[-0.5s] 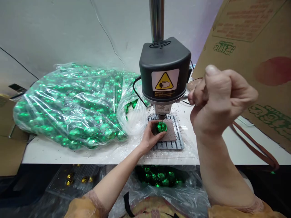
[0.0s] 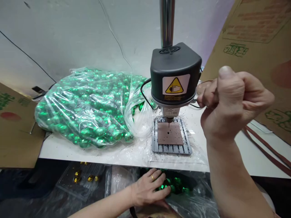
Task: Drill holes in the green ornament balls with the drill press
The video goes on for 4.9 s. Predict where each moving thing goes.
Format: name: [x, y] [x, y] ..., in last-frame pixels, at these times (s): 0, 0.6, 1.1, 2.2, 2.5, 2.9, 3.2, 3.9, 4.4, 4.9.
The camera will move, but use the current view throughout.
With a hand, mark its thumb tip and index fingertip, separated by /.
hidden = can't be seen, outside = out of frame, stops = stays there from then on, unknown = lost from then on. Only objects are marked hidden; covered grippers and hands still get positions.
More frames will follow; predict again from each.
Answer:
green ornament ball: hidden [142, 107] [142, 111] [167, 129] [169, 130] [169, 130] [170, 130] [170, 130] [169, 129] [172, 181]
drill press feed lever: [200, 99] [199, 98] [201, 101] [202, 101] [201, 101] [200, 105] [200, 106] [199, 109] [201, 103] [200, 97]
left hand: [167, 194]/[169, 185] [145, 111]/[145, 106] [144, 108]/[143, 106] [170, 135]/[166, 124] [173, 135]/[168, 125] [173, 135]/[167, 125] [173, 135]/[167, 125] [173, 135]/[167, 125] [174, 134]/[167, 125] [175, 195]/[177, 186]
right hand: [222, 69]/[215, 101] [223, 70]/[215, 103] [223, 72]/[214, 105] [228, 74]/[224, 106] [226, 74]/[224, 105] [221, 91]/[223, 119] [219, 104]/[222, 125] [209, 114]/[218, 132] [220, 86]/[220, 115] [221, 61]/[221, 94]

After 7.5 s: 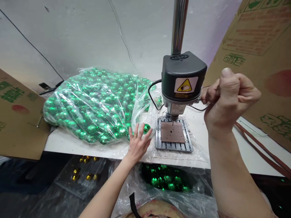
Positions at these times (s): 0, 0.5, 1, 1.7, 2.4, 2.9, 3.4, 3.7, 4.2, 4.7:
green ornament ball: hidden hidden hidden hidden hidden [138, 116] [159, 129] [160, 128] [166, 124] [171, 127]
drill press feed lever: [204, 97] [202, 97] [203, 96] [201, 101] [202, 102] [201, 104] [203, 101] [204, 99] [202, 99] [202, 98]
left hand: [149, 138]/[152, 129] [122, 132]/[111, 124] [118, 128]/[120, 126] [154, 118]/[150, 115] [141, 127]/[143, 125] [142, 118]/[143, 115] [155, 124]/[158, 123] [156, 123]/[157, 121] [167, 124]/[163, 119] [174, 132]/[170, 122]
right hand: [225, 69]/[219, 98] [223, 72]/[218, 100] [223, 73]/[218, 99] [222, 74]/[219, 99] [220, 75]/[224, 99] [222, 75]/[228, 99] [227, 72]/[225, 97] [227, 72]/[223, 95] [225, 73]/[224, 98] [223, 73]/[219, 99]

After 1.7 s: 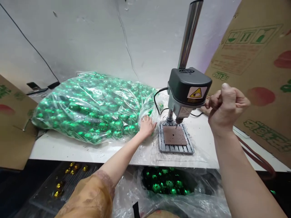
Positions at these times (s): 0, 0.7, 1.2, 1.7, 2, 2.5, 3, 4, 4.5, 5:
green ornament ball: hidden hidden [141, 120] [163, 132] [164, 130] [169, 127] [174, 130] stops
left hand: [156, 122]/[152, 119] [144, 131]/[145, 129] [146, 122]/[146, 119] [159, 127]/[162, 126] [161, 126]/[161, 125] [170, 127]/[166, 122] [177, 134]/[172, 125] [180, 135]/[174, 127] stops
right hand: [224, 84]/[221, 104] [223, 85]/[225, 103] [225, 85]/[228, 103] [227, 83]/[225, 102] [227, 83]/[224, 100] [225, 84]/[225, 103] [224, 84]/[222, 103] [225, 87]/[222, 105] [223, 101]/[226, 118] [217, 109]/[221, 123]

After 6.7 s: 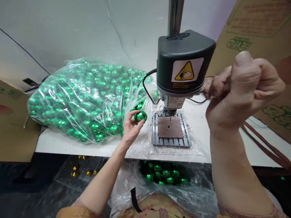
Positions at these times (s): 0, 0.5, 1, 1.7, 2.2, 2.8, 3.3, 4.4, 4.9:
green ornament ball: [141, 117] [160, 119] [166, 119] [168, 122] [170, 124] [170, 124] [170, 124] [173, 170] hidden
drill press feed lever: [206, 90] [208, 89] [209, 90] [208, 90] [207, 90] [205, 95] [204, 99] [208, 85] [207, 86]
left hand: [145, 119]/[140, 112] [161, 116]/[156, 113] [169, 123]/[164, 114] [174, 127]/[166, 117] [175, 128]/[168, 118] [175, 129]/[168, 119] [175, 128]/[168, 119] [179, 179]/[177, 166] [141, 108]/[143, 105]
right hand: [241, 55]/[229, 91] [240, 56]/[229, 91] [241, 57]/[230, 92] [240, 58]/[231, 92] [239, 58]/[229, 94] [223, 91]/[226, 114] [216, 102]/[222, 121] [235, 46]/[234, 84] [234, 47]/[233, 84]

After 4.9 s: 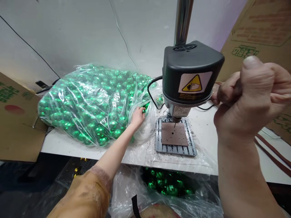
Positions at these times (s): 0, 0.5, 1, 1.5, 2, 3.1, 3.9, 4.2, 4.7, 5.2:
green ornament ball: [143, 110] [151, 116] [164, 126] [170, 127] [172, 129] stops
drill press feed lever: [216, 97] [216, 96] [217, 97] [218, 97] [217, 99] [212, 108] [216, 97] [213, 106] [211, 110] [216, 96]
left hand: [145, 112]/[147, 110] [152, 115]/[152, 108] [169, 128]/[164, 119] [174, 131]/[171, 121] [176, 134]/[171, 125] [178, 136]/[172, 124] stops
right hand: [244, 60]/[243, 97] [249, 59]/[238, 95] [247, 59]/[242, 93] [248, 58]/[243, 93] [247, 58]/[244, 93] [229, 112]/[233, 133] [244, 60]/[245, 95] [233, 105]/[236, 130] [220, 122]/[226, 137] [236, 61]/[239, 94]

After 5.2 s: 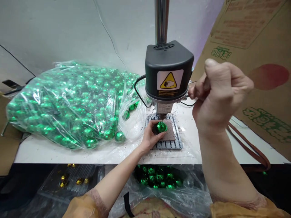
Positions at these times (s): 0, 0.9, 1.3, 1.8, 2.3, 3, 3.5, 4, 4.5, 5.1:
green ornament ball: hidden hidden [137, 111] [154, 123] [161, 125] [162, 127] [163, 128] [163, 127] [162, 127] hidden
drill press feed lever: [191, 93] [191, 93] [191, 92] [192, 93] [191, 94] [191, 100] [189, 103] [189, 105] [189, 104] [190, 96]
left hand: [167, 131]/[160, 122] [129, 116]/[132, 115] [139, 112]/[137, 106] [155, 124]/[150, 119] [164, 130]/[159, 120] [166, 133]/[162, 122] [166, 134]/[161, 123] [166, 134]/[161, 123] [166, 133]/[161, 122] [163, 168]/[163, 155]
right hand: [204, 62]/[208, 91] [211, 57]/[211, 90] [213, 56]/[214, 90] [214, 56]/[213, 88] [213, 56]/[212, 89] [212, 83]/[206, 112] [204, 102]/[207, 121] [200, 110]/[203, 125] [205, 106]/[207, 124] [212, 69]/[206, 100]

